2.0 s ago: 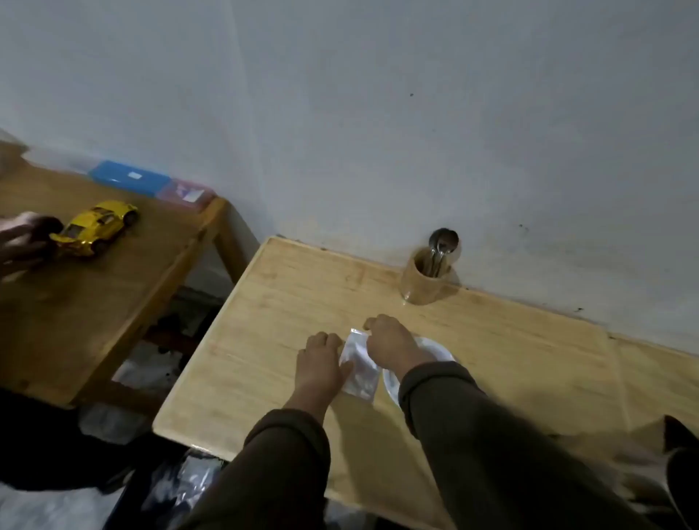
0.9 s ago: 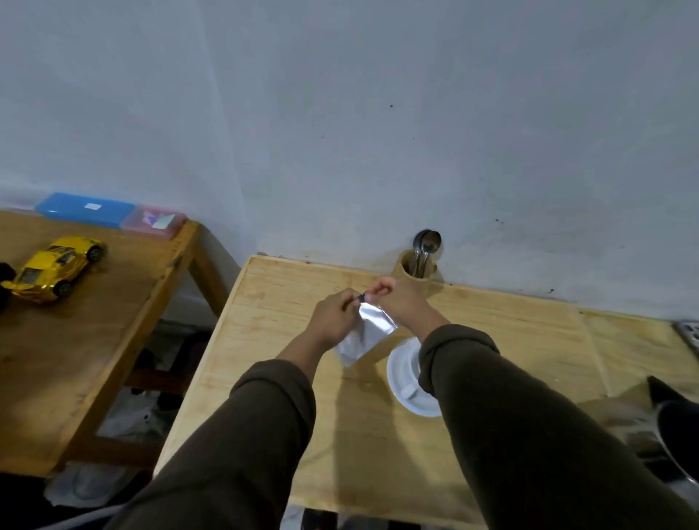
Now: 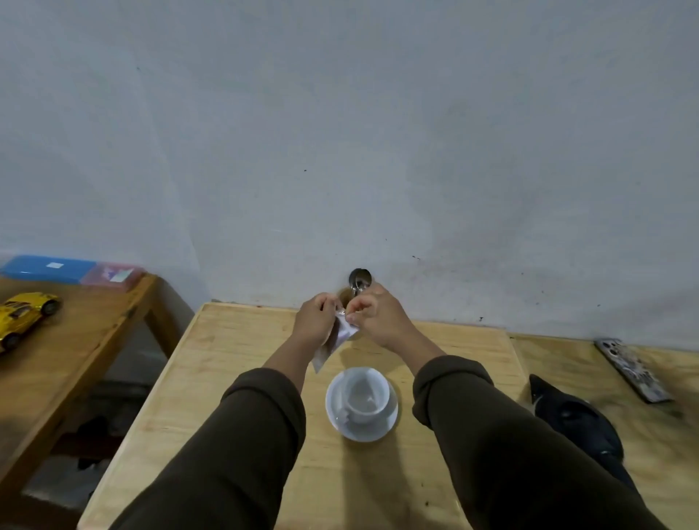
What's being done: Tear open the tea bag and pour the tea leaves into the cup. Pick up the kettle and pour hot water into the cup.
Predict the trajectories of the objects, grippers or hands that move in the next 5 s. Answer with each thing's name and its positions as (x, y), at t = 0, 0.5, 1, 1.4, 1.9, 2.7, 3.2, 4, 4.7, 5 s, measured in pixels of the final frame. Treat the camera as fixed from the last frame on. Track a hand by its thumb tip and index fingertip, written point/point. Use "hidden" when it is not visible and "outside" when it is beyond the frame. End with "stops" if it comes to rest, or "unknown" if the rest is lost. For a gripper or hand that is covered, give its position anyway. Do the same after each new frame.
silver foil tea sachet: (334, 338) (342, 342) (343, 379) (351, 406) (369, 369) (368, 371) (367, 376) (304, 380) (300, 404) (294, 406)
left hand: (330, 301)/(341, 310) (327, 313)/(339, 318) (341, 346)/(348, 357) (349, 382)/(336, 387) (340, 334)/(351, 359) (361, 333)/(363, 356) (351, 336)/(354, 366) (280, 379)/(284, 380) (289, 414)/(288, 407) (323, 434)/(309, 423)
right hand: (351, 316)/(349, 315) (377, 335)/(377, 338) (366, 397)/(357, 366) (372, 407)/(354, 391) (378, 384)/(392, 397) (368, 385)/(390, 391) (384, 381)/(390, 390) (309, 391)/(312, 381) (319, 383)/(321, 374) (383, 375)/(382, 363)

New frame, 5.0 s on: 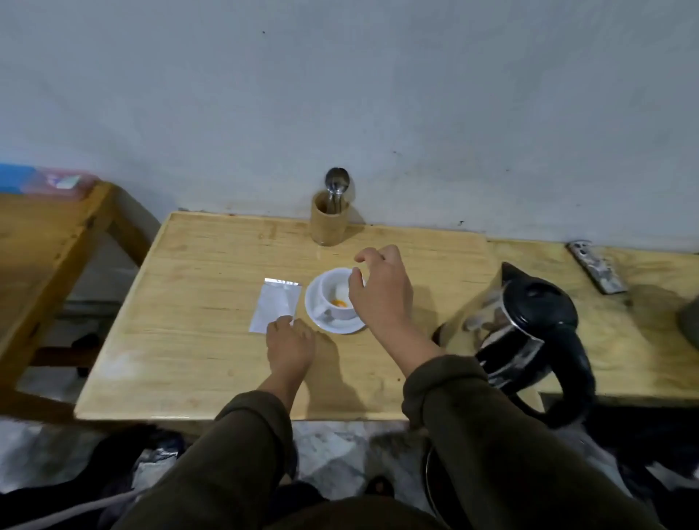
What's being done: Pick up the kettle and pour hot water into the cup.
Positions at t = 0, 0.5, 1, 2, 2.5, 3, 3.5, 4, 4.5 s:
steel electric kettle with black handle: (516, 339) (516, 339) (510, 343) (438, 315) (433, 312) (435, 313) (436, 312) (432, 312) (439, 319)
left hand: (304, 328)/(290, 320) (354, 344)/(337, 331) (347, 326)/(336, 330) (325, 306)/(325, 315) stops
right hand: (359, 267)/(359, 257) (524, 332)/(525, 316) (544, 363)/(556, 377) (414, 274)/(441, 260) (401, 271)/(423, 254) (398, 273)/(423, 249) (401, 272)/(426, 245) (398, 272)/(421, 243) (422, 277)/(450, 265)

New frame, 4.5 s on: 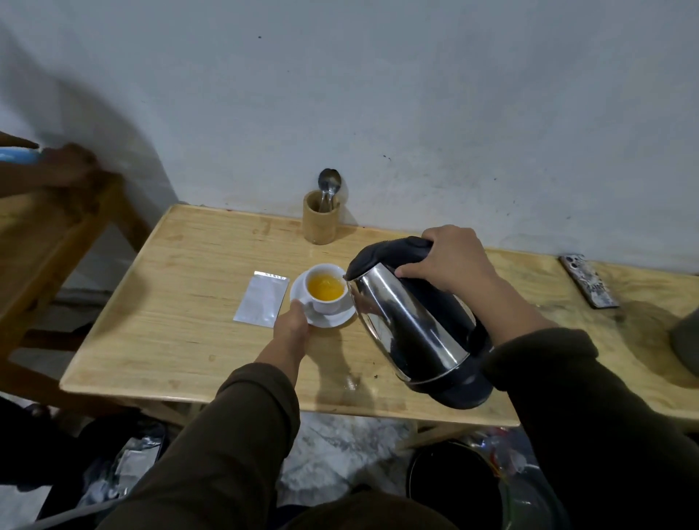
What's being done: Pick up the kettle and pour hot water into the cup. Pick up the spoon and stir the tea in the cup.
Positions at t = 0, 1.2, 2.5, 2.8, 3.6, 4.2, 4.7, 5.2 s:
steel electric kettle with black handle: (415, 317) (489, 347) (504, 336) stops
metal spoon: hidden hidden hidden hidden (330, 192) (337, 162) (332, 282) (330, 293)
left hand: (303, 297)/(306, 308) (324, 304)/(318, 310) (306, 291)/(302, 290) (307, 296)/(295, 298) (306, 302)/(285, 290) (305, 295)/(293, 301) (302, 295)/(293, 306) (304, 295)/(296, 306)
right hand: (392, 269)/(420, 259) (521, 359)/(540, 373) (336, 232)/(333, 233) (334, 198)/(341, 204) (333, 192)/(337, 199) (336, 157)/(332, 165) (334, 288)/(338, 293) (337, 295)/(340, 291)

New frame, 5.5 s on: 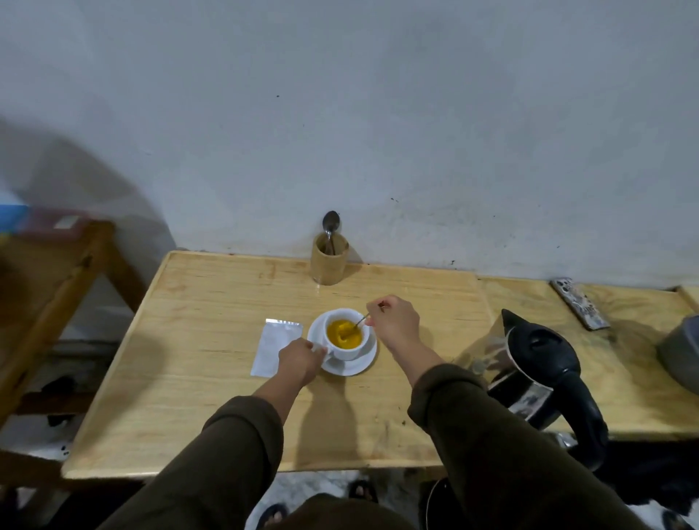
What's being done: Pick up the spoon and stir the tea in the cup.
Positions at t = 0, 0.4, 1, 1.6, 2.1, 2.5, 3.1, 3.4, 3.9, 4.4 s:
right hand: (373, 303)/(371, 306) (368, 302)/(358, 309) (361, 303)/(352, 312) (359, 301)/(353, 308) (363, 298)/(356, 306) (358, 301)/(350, 309) (361, 298)/(352, 305) (356, 302)/(345, 309) stops

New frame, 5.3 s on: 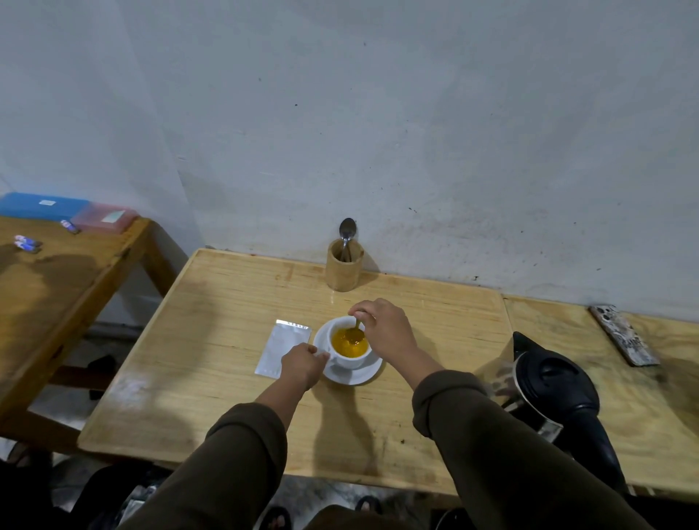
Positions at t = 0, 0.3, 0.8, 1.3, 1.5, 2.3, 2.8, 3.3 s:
metal spoon: (357, 325) (359, 332) (359, 334) (350, 338) (355, 342) (380, 382) (400, 376) (396, 371)
left hand: (326, 350)/(315, 350) (327, 349)/(316, 351) (326, 349)/(317, 352) (326, 350)/(323, 363) (326, 349)/(319, 359) (324, 350)/(320, 356) (334, 361)/(323, 357) (333, 375)/(326, 363)
right hand: (360, 308)/(350, 314) (360, 308)/(351, 318) (359, 309)/(351, 319) (348, 325)/(340, 327) (355, 332)/(349, 335) (382, 425)/(390, 419) (399, 411)/(402, 404) (394, 398)/(396, 400)

